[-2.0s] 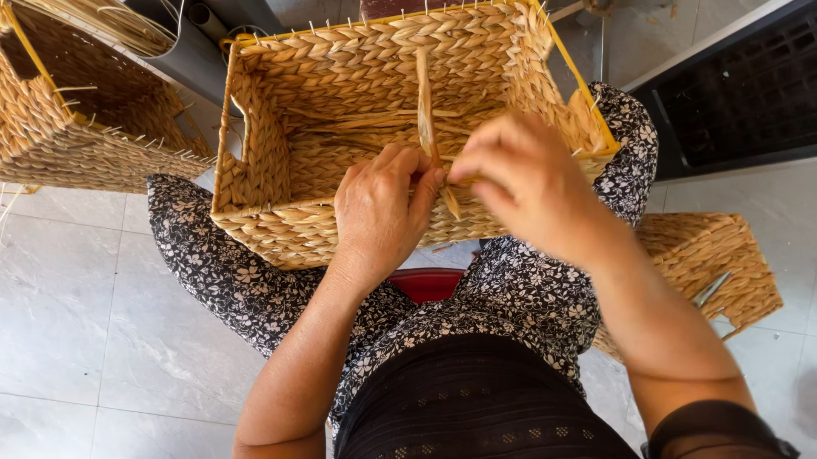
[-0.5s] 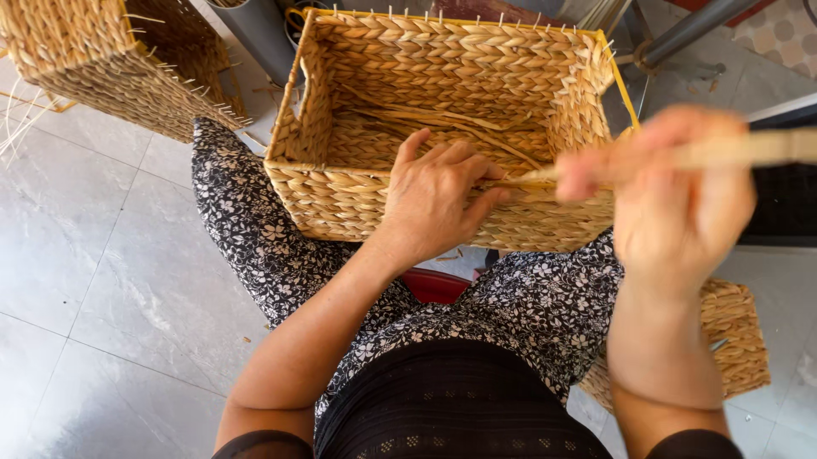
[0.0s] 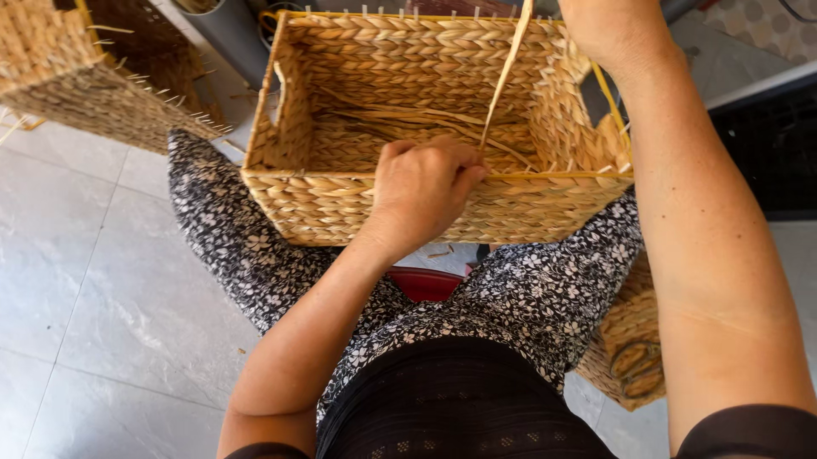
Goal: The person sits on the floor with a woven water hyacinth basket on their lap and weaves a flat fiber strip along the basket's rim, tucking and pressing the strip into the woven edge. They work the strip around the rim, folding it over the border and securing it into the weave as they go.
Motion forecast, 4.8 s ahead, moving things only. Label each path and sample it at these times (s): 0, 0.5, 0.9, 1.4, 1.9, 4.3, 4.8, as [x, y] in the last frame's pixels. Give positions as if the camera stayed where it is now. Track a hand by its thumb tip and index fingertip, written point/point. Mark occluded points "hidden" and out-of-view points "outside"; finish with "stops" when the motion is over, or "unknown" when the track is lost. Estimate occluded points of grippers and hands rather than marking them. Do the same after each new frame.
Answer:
woven basket with yellow wire rim: [434, 125] [434, 130] [426, 131] [425, 132] [428, 130] [455, 127] [429, 125]
flat water hyacinth weaving strip: [517, 38] [550, 53] [510, 73] [496, 89] [493, 120] [581, 62] [519, 72]
left hand: [480, 169]/[475, 170] [475, 168]/[464, 173] [480, 186]/[466, 178] [473, 194]/[461, 173] [466, 172]/[451, 177] [517, 152]/[505, 144] [480, 166]/[467, 167]

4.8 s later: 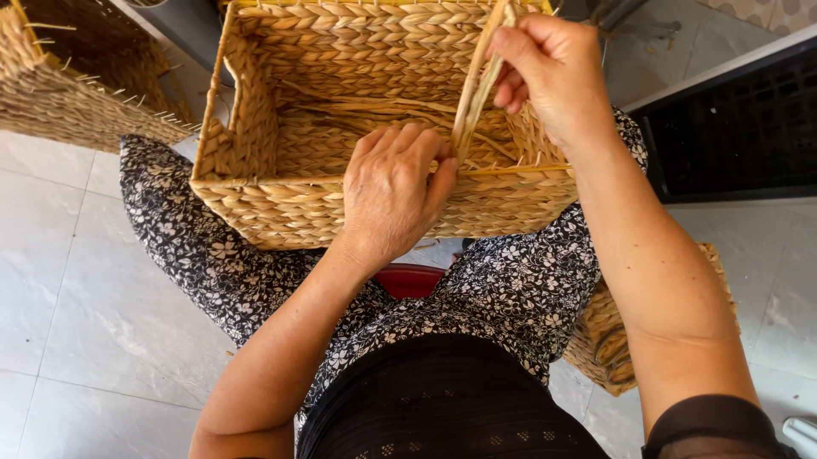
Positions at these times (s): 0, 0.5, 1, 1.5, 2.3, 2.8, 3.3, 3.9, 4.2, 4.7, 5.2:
woven basket with yellow wire rim: [396, 117] [395, 123] [396, 121] [395, 119] [395, 118] [414, 120] [439, 102] [398, 116] [392, 122] stops
flat water hyacinth weaving strip: [488, 57] [475, 75] [458, 122] [495, 296] [547, 274] [651, 230] [532, 28] [531, 64] [502, 75] [479, 115] [474, 167]
left hand: [452, 159]/[439, 160] [447, 171]/[436, 166] [451, 164]/[435, 164] [455, 164]/[436, 165] [456, 160]/[437, 155] [455, 174]/[475, 165] [511, 129]/[505, 113] [472, 178]/[461, 163] [465, 183]/[449, 176] [456, 180]/[448, 166] [457, 158]/[442, 163]
right hand: [501, 30]/[490, 49] [480, 61]/[474, 78] [478, 176]/[482, 156] [542, 280]/[532, 267] [520, 238]/[517, 235] [624, 215]/[606, 205] outside outside/[536, 32] [514, 34]/[493, 59] [482, 109]/[472, 118] [489, 244]/[489, 236]

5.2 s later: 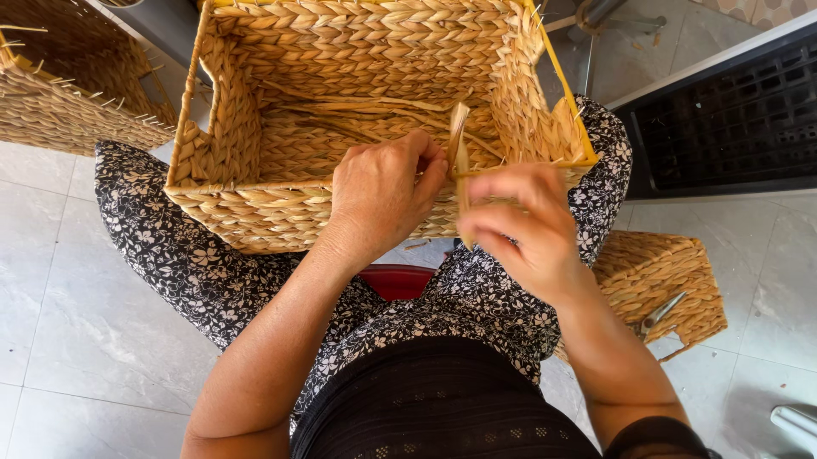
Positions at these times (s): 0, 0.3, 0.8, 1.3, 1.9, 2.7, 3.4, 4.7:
flat water hyacinth weaving strip: [460, 166] [498, 299] [576, 231] [593, 311] [509, 50] [478, 75] [507, 75] [437, 199]
left hand: [442, 157]/[428, 162] [442, 157]/[427, 163] [441, 176]/[432, 168] [442, 173]/[447, 168] [459, 161]/[442, 160] [453, 170]/[437, 165] [483, 165]/[469, 135] [416, 162]/[401, 159]
right hand: [476, 242]/[476, 235] [505, 226]/[486, 217] [554, 227]/[539, 219] [500, 243]/[488, 233] outside [490, 33]/[473, 59] [511, 54]/[500, 70] [435, 228]/[414, 222]

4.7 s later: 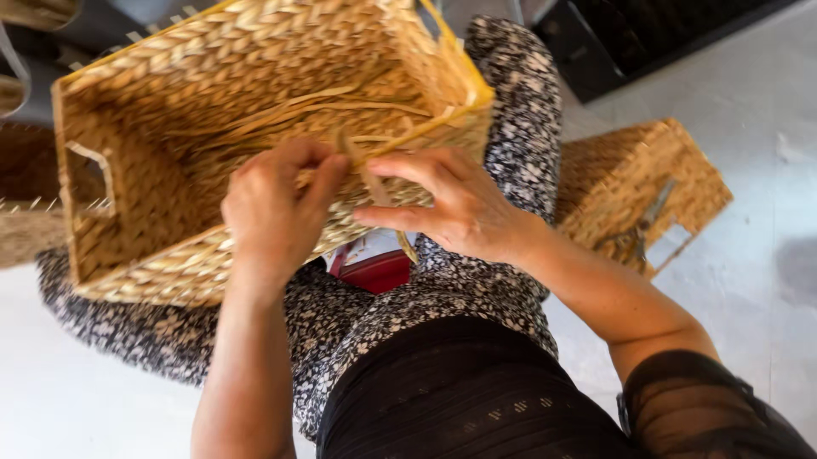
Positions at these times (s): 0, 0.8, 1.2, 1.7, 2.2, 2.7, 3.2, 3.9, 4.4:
woven basket with yellow wire rim: [274, 140] [277, 135] [283, 131] [283, 133] [275, 136] [274, 138] [315, 117] [332, 90] [291, 127]
flat water hyacinth weaving strip: [374, 185] [559, 177] outside [373, 8] [360, 51] [359, 75] [388, 69] [540, 96] [402, 202]
left hand: [338, 156]/[325, 158] [374, 160]/[363, 153] [372, 161]/[375, 149] [389, 155]/[373, 151] [383, 163]/[359, 149] [381, 168]/[357, 145] [409, 108]/[401, 124] [436, 68]/[422, 91] [387, 125]/[382, 137]
right hand: [385, 214]/[354, 219] [516, 182]/[498, 179] [438, 6]/[436, 13] unknown

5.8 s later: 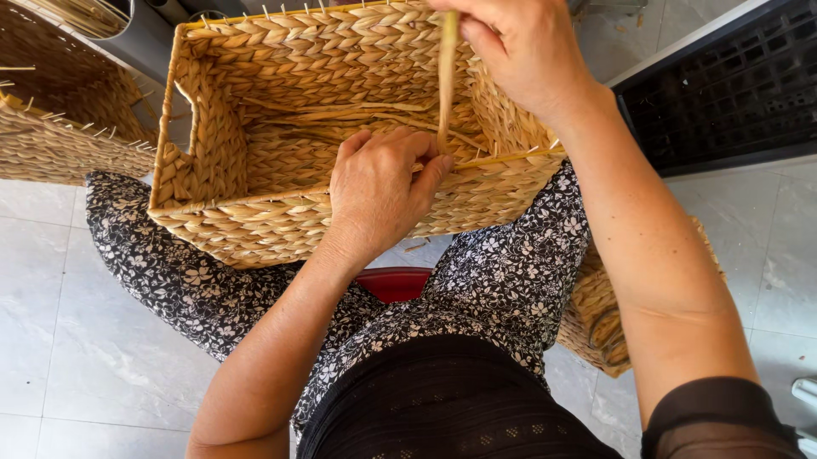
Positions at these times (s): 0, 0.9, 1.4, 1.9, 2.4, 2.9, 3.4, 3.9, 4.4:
flat water hyacinth weaving strip: [447, 57] [454, 105] [455, 131] [474, 212] [579, 234] [577, 251] [484, 66] [454, 104] [451, 140]
left hand: [447, 164]/[436, 160] [449, 183]/[430, 164] [443, 162]/[428, 165] [447, 159]/[428, 166] [443, 181]/[437, 173] [446, 179]/[453, 166] [454, 163]/[440, 160] [446, 166]/[431, 162] [446, 164]/[430, 162]
right hand: [466, 19]/[442, 10] [456, 95]/[445, 100] [469, 196]/[467, 186] [492, 205]/[474, 194] [555, 228]/[540, 220] [510, 214]/[508, 199] [511, 23]/[497, 19] [453, 88]/[446, 93] [479, 124]/[471, 103]

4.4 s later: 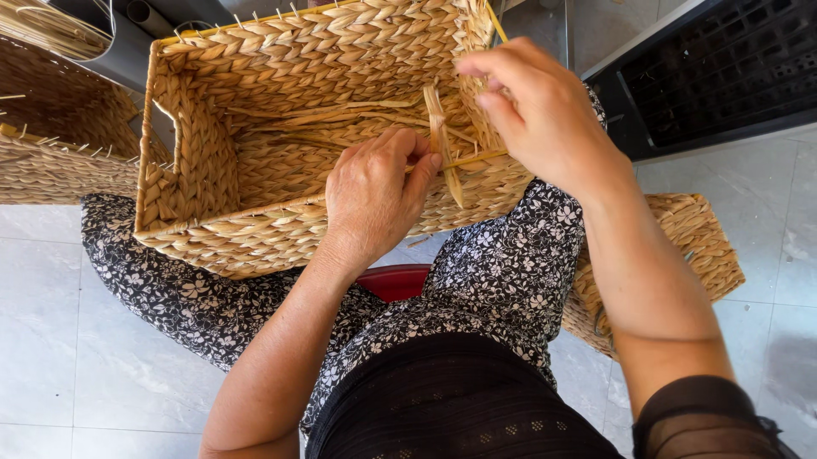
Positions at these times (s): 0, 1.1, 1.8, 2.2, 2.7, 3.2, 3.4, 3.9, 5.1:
flat water hyacinth weaving strip: [439, 134] [561, 204] [432, 53] [460, 73] [457, 99] [452, 135] [451, 135] [502, 216] [459, 69]
left hand: [436, 159]/[420, 158] [445, 173]/[440, 161] [450, 155]/[436, 153] [462, 172]/[443, 160] [459, 176]/[439, 162] [442, 155]/[430, 163] [444, 153]/[428, 163] [447, 153]/[427, 167] [458, 169]/[441, 157]
right hand: [466, 116]/[457, 94] [521, 197]/[510, 192] [434, 36]/[430, 15] [470, 46]/[459, 44] [457, 76]/[444, 77] [486, 121]/[473, 96] [478, 185]/[474, 171] [499, 204]/[483, 195] [476, 27]/[456, 19]

